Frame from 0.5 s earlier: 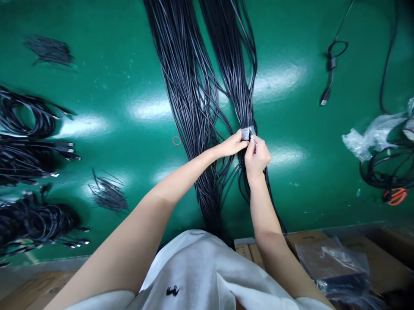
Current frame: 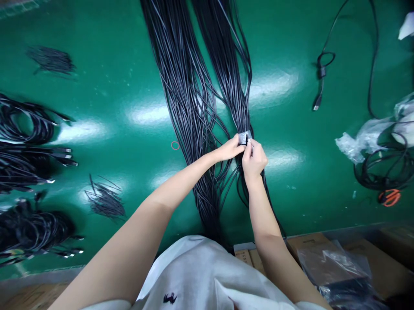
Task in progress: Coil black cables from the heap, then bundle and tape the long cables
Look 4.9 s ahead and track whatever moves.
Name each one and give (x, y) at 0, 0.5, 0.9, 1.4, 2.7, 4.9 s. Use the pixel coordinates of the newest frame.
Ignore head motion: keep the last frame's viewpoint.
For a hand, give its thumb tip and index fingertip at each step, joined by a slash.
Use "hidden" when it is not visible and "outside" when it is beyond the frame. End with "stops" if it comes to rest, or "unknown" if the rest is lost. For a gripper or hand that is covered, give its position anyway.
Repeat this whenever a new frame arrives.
bundle of long black cables: (241, 117) (239, 117) (239, 115) (245, 123) (240, 158) (233, 274)
wide bundle of long black cables: (191, 117) (191, 117) (191, 117) (191, 117) (223, 143) (210, 241)
small white utility knife: (249, 143) (248, 139) (265, 121) (286, 138) stops
clear plastic wrap band: (244, 138) (242, 138) (239, 138) (249, 174) hidden hidden
left hand: (245, 146)/(242, 143) (246, 146)/(244, 141) (248, 144)/(246, 140) (246, 168)/(257, 171) (233, 214)/(238, 199) outside
right hand: (250, 144)/(249, 140) (249, 142)/(249, 137) (268, 129)/(263, 125) (254, 172)/(263, 151) (257, 205)/(261, 194) unknown

